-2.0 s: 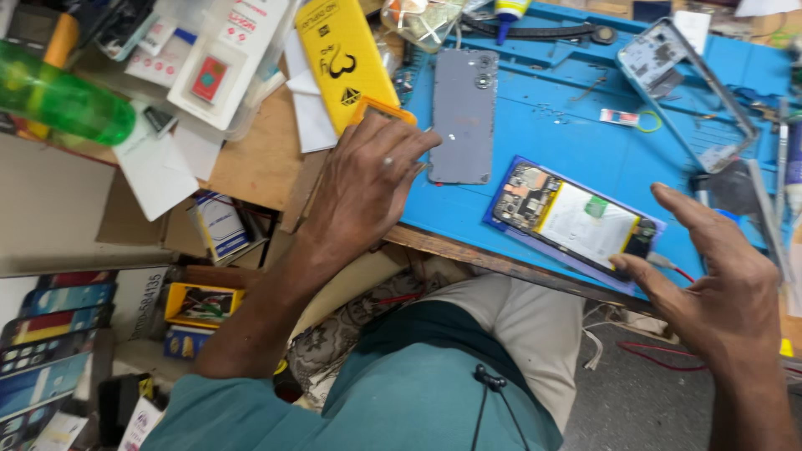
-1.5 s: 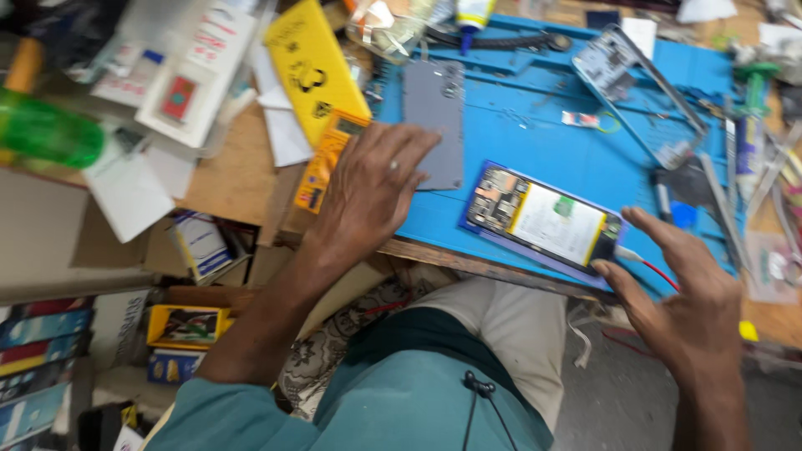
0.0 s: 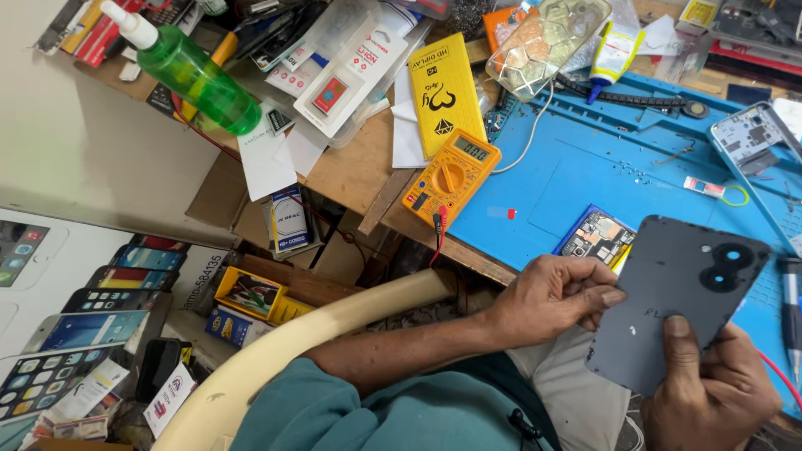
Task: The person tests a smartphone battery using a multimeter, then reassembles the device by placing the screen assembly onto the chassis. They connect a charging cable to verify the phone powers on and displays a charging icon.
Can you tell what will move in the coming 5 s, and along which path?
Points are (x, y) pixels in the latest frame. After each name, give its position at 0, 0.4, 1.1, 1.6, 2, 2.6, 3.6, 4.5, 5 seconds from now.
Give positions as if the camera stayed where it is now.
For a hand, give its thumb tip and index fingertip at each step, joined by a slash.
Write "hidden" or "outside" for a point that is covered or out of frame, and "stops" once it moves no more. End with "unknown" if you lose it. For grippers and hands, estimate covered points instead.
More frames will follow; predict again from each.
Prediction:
gray phone back cover: (675, 304) (705, 336) (661, 218) (543, 168) stops
orange digital multimeter: (451, 178) (467, 179) (356, 134) (382, 145) (394, 149) stops
opened smartphone with battery: (601, 241) (601, 241) (601, 241) (601, 241) (623, 280) (635, 278) (638, 280) (638, 284) (644, 286)
left hand: (623, 295)/(623, 299) (478, 223)/(468, 153) (357, 173)/(359, 128) (372, 181)/(377, 141) (510, 258)/(552, 230) (557, 302)/(594, 257) (562, 294)/(592, 247) (599, 307)/(636, 257) (589, 290)/(634, 258)
right hand: (677, 321)/(682, 323) (682, 307)/(701, 292) (667, 232)/(685, 198) (619, 312)/(648, 240) (628, 332)/(665, 265) (607, 337)/(621, 285) (588, 324)/(627, 278) (592, 342)/(655, 287) (609, 366)/(677, 325)

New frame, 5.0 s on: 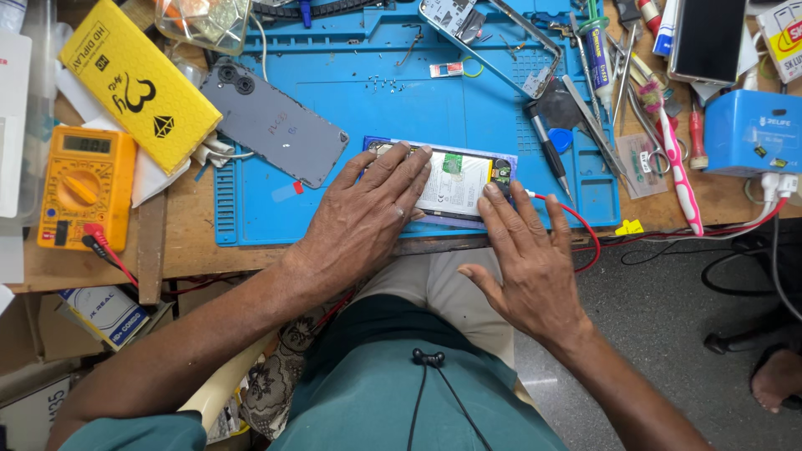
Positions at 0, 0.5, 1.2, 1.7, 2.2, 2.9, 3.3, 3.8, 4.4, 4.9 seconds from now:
opened smartphone with battery: (445, 183) (451, 185) (451, 185) (451, 185) (451, 185) (430, 176) (428, 179) (424, 180) (426, 188) (455, 203)
light blue phone midframe: (491, 31) (491, 31) (513, 25) (502, 53) (502, 53) (502, 53) (502, 53) (502, 53) (502, 53) (517, 30)
small orange flex cable: hidden hidden hidden (467, 69) (434, 139) (420, 201) (412, 206) (413, 205) (434, 205) (434, 205)
left hand: (406, 215)/(422, 163) (384, 115)/(383, 54) (417, 59)/(411, 52) (462, 109)/(452, 95) (437, 132)/(431, 124) (373, 217)/(392, 195) (374, 223)/(397, 195) (382, 241)/(407, 203) (381, 232)/(395, 193) (391, 162)/(407, 111)
right hand: (458, 269)/(484, 202) (532, 105)/(575, 15) (521, 77)/(541, 11) (468, 72)/(456, 78) (448, 150)/(452, 140) (430, 193)/(441, 190) (427, 195)/(441, 193) (427, 197)/(441, 195) (509, 129)/(515, 106) (535, 102)/(567, 4)

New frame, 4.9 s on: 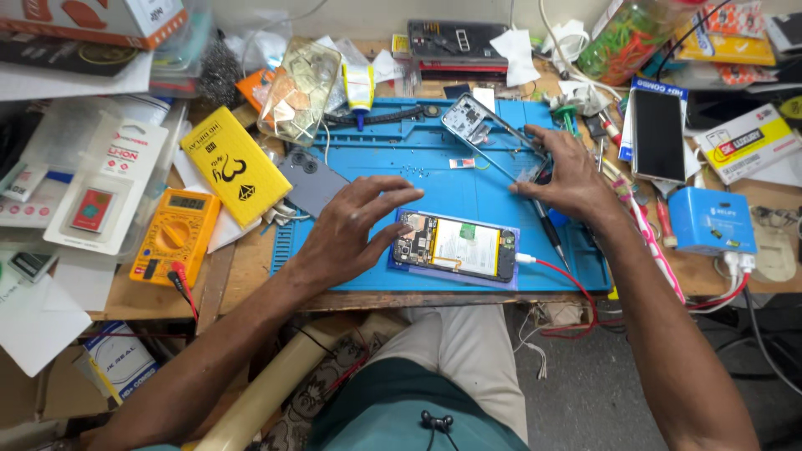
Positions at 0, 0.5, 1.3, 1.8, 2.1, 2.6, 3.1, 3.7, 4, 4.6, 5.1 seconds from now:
opened smartphone with battery: (455, 246) (455, 246) (455, 246) (445, 254) (451, 254) (460, 260) (456, 264) (468, 220) (464, 228) (461, 234) (455, 248)
light blue phone midframe: (495, 140) (499, 165) (456, 226) (446, 252) (448, 253) (454, 258) (451, 259) (470, 219) (469, 227) (460, 235) (456, 246)
red charging cable: (581, 288) (581, 288) (581, 288) (581, 288) (538, 270) (542, 279) (680, 323) stops
left hand: (404, 229)/(417, 191) (438, 140)/(446, 125) (377, 217)/(394, 203) (391, 266)/(407, 225) (408, 295)/(433, 213) (408, 282)/(437, 211) (408, 281)/(441, 206) (441, 238)/(428, 158) (470, 243)/(438, 166) (462, 255)/(437, 171) (429, 213)/(448, 197)
right hand: (513, 190)/(529, 125) (526, 221)/(549, 146) (526, 252)/(518, 233) (515, 282)/(501, 256) (512, 276)/(512, 254) (513, 271)/(515, 259) (523, 277)/(541, 218) (481, 275)/(494, 206) (484, 280)/(496, 213) (478, 292)/(496, 222) (488, 225)/(502, 191)

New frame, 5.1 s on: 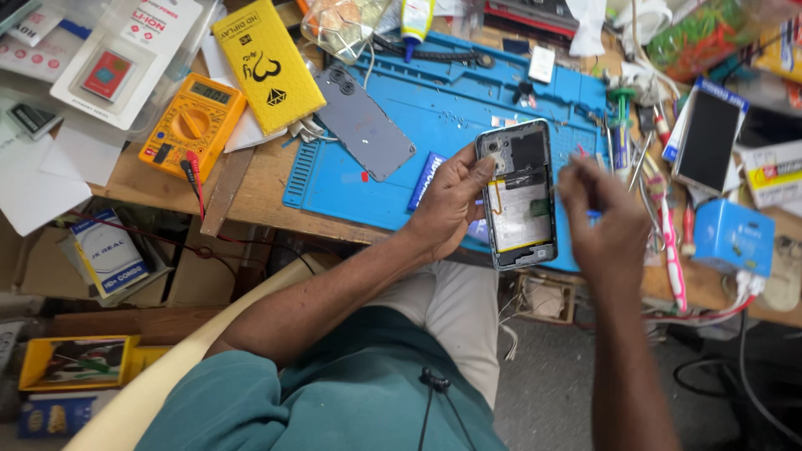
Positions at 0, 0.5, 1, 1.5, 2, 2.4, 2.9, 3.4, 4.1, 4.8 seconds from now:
opened smartphone with battery: (519, 195) (520, 215) (529, 178) (547, 130) (579, 184) (565, 176) (519, 197) (534, 201) (524, 195) (502, 189)
light blue phone midframe: (519, 195) (520, 215) (529, 178) (546, 130) (579, 184) (563, 170) (519, 187) (536, 189) (523, 187) (503, 176)
left hand: (491, 161)/(511, 150) (503, 141)/(527, 152) (505, 168)/(519, 175) (505, 200)/(513, 194) (533, 187)/(519, 153) (501, 152)/(505, 130) (500, 189)/(512, 175) (518, 187)/(526, 181) (498, 190)/(511, 174) (494, 179)/(498, 164)
right hand: (551, 183)/(572, 154) (555, 154)/(552, 158) (561, 167)/(557, 165) (538, 208)/(539, 195) (592, 202)/(608, 176) (570, 205)/(603, 161) (522, 205)/(528, 182) (538, 205)/(548, 187) (528, 207)/(536, 183) (507, 187)/(516, 171)

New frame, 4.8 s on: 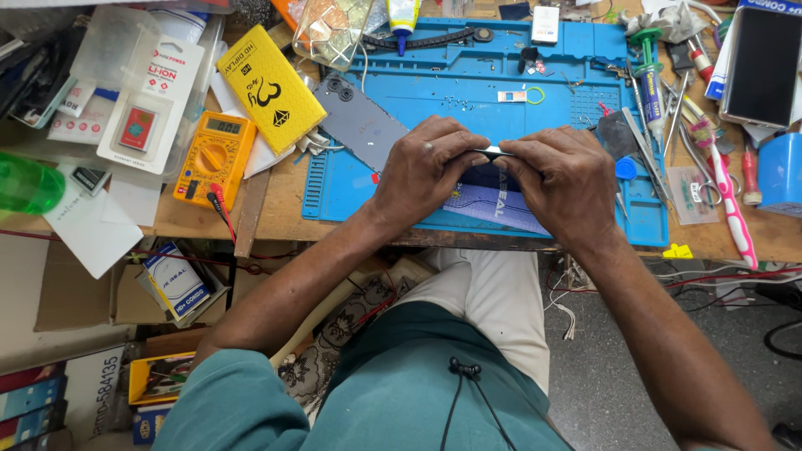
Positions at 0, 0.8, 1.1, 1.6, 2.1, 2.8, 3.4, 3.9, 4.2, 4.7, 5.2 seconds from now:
opened smartphone with battery: (493, 167) (525, 177) (522, 177) (509, 175) (541, 155) (553, 164) (516, 168) (538, 195) (543, 187) (529, 189) (519, 169)
light blue phone midframe: (493, 153) (526, 171) (523, 166) (509, 166) (546, 148) (559, 157) (516, 168) (538, 195) (543, 187) (529, 189) (519, 169)
left hand: (482, 158)/(485, 141) (510, 183)/(521, 153) (511, 175)/(511, 162) (461, 170)/(464, 153) (482, 144)/(480, 119) (550, 177)/(572, 106) (467, 150)/(521, 127) (532, 155)/(538, 143) (555, 152)/(546, 157) (541, 157)/(539, 149) (485, 154)/(516, 143)
right hand: (499, 164)/(507, 145) (527, 188)/(532, 160) (530, 185)/(534, 163) (555, 192)/(565, 164) (593, 192)/(605, 176) (598, 167)/(615, 150) (565, 219)/(562, 193) (564, 174)/(567, 157) (569, 165)/(574, 134) (554, 167)/(563, 126) (534, 186)/(545, 140)

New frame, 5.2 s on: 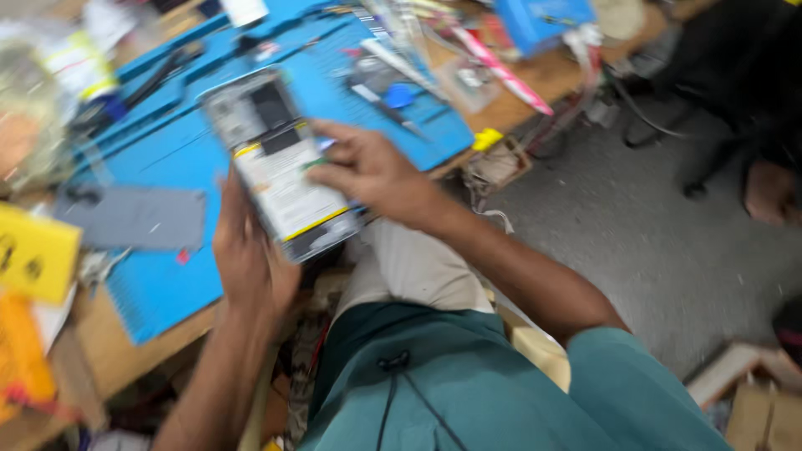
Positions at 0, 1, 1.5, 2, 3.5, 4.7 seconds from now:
opened smartphone with battery: (281, 167) (342, 277) (562, 308) (481, 244) (331, 196) (294, 199)
light blue phone midframe: (281, 167) (342, 277) (562, 308) (481, 244) (331, 196) (294, 199)
red charging cable: (586, 69) (522, 149) (659, 185) (585, 290) (555, 309) (544, 291)
left hand: (227, 181)/(262, 145) (307, 303)/(358, 236) (540, 347)/(551, 326) (447, 246)/(525, 208) (327, 221)/(316, 193) (325, 235)/(250, 177)
right hand: (301, 175)/(289, 122) (484, 228)/(493, 236) (634, 235)/(611, 219) (629, 314)/(620, 296) (401, 251)/(390, 258) (396, 258)/(398, 235)

